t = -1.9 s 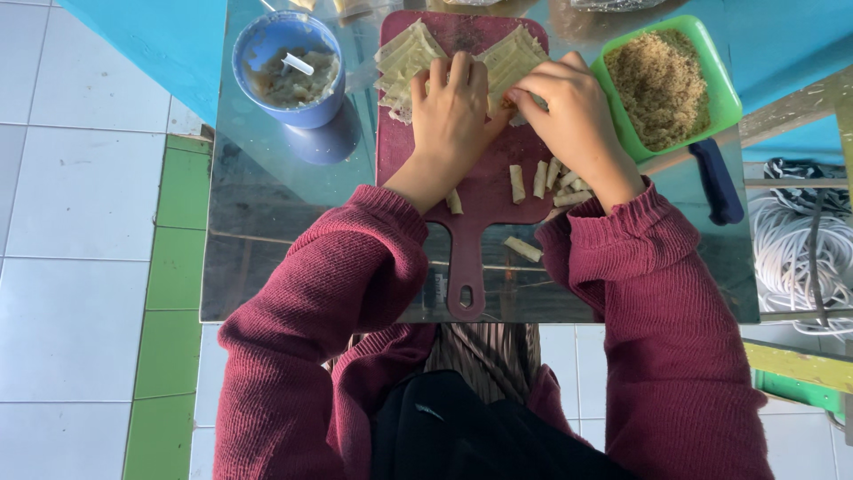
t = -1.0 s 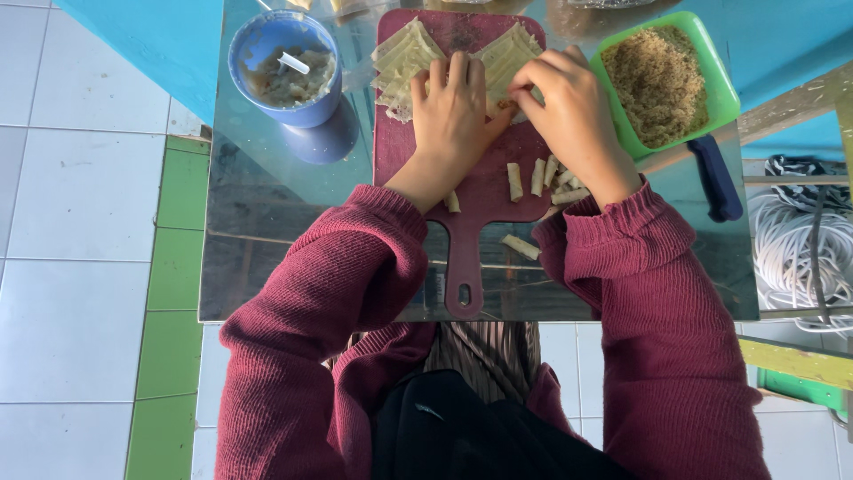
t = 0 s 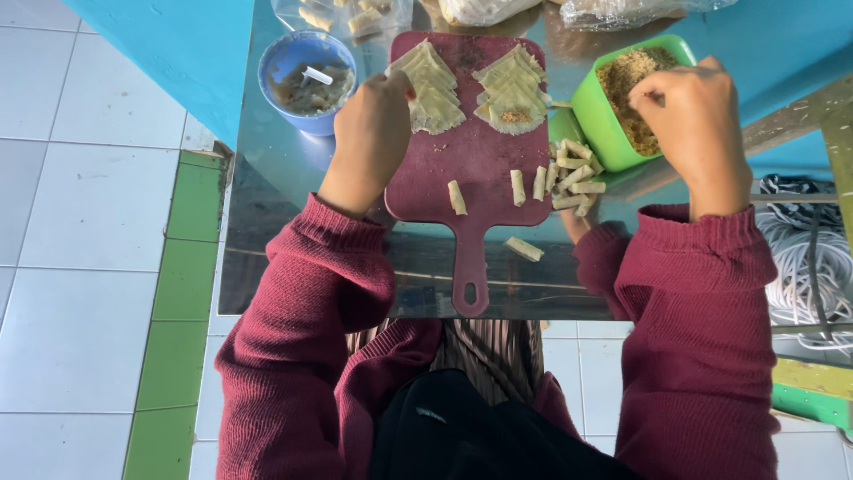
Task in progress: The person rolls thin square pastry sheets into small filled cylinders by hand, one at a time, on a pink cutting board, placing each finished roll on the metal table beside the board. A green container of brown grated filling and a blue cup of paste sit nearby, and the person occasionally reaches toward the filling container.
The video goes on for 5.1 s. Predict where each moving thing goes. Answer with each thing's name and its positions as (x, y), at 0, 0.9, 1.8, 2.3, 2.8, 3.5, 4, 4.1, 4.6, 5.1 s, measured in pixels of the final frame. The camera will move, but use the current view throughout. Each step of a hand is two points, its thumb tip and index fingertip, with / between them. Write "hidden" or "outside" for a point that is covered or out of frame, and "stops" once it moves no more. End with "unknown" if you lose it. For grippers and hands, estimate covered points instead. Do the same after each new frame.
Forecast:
left hand: (397, 95)/(405, 92) (413, 120)/(399, 108) (419, 121)/(402, 106) (412, 117)/(399, 109) (417, 110)/(400, 103) (422, 99)/(415, 92) (430, 112)/(422, 96) (428, 115)/(420, 94) (428, 118)/(418, 96) (429, 121)/(424, 113)
right hand: (642, 96)/(639, 103) (436, 115)/(432, 107) (433, 110)/(437, 105) (436, 110)/(437, 104) (462, 112)/(473, 105) (456, 113)/(464, 109) (446, 103)/(446, 95) (448, 110)/(443, 100) (446, 122)/(438, 120) (450, 120)/(442, 116)

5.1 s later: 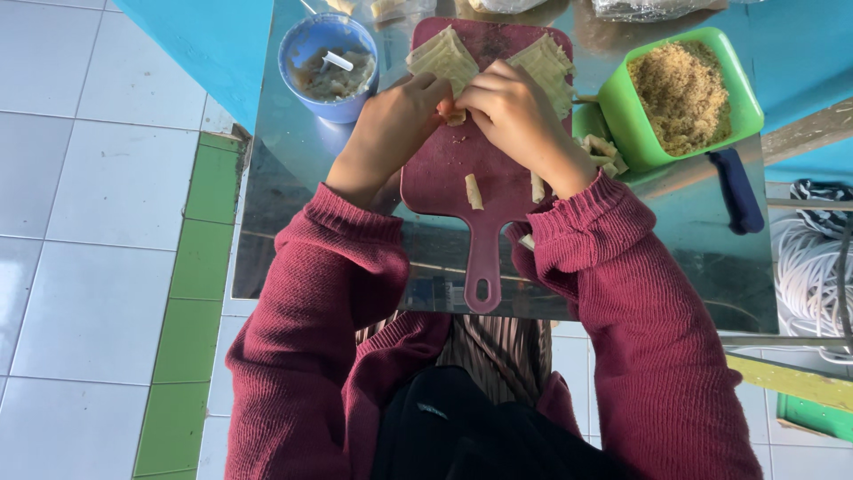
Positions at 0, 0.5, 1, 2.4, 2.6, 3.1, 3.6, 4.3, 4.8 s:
thin pastry sheet: (454, 91) (451, 79) (451, 74) (449, 74) (448, 74) (451, 75) (450, 72) (451, 61) (457, 69)
left hand: (448, 111)/(444, 102) (436, 86)/(437, 81) (446, 93)/(441, 84) (443, 86)/(437, 74) (441, 86)/(436, 79) (441, 87)/(437, 78) (428, 77)/(434, 71) (426, 86)/(429, 69) (431, 89)/(433, 72)
right hand: (470, 111)/(461, 106) (453, 106)/(462, 92) (458, 95)/(459, 81) (455, 91)/(460, 84) (461, 95)/(459, 83) (459, 91)/(463, 78) (463, 80)/(462, 72) (466, 81)/(458, 64) (502, 77)/(499, 76)

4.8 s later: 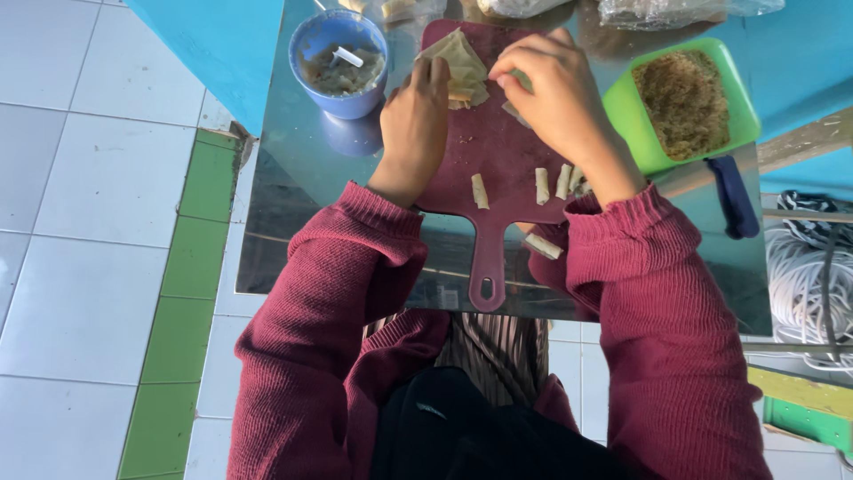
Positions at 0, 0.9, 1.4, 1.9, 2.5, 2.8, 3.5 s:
thin pastry sheet: (460, 72) (457, 55) (487, 81) (491, 170) hidden hidden hidden
thin pastry sheet: (522, 104) (522, 104) (522, 104) (522, 104) (563, 90) (565, 88) (576, 89)
left hand: (434, 91)/(437, 74) (434, 92)/(438, 78) (434, 94)/(439, 79) (488, 105)/(497, 96) (509, 114)/(501, 92) (504, 116)/(501, 102) (514, 116)/(502, 101)
right hand: (506, 81)/(503, 80) (466, 54)/(474, 50) (502, 82)/(510, 74) (560, 119)/(558, 117) (557, 121)/(568, 112) (554, 111)/(565, 102) (541, 120)/(548, 104)

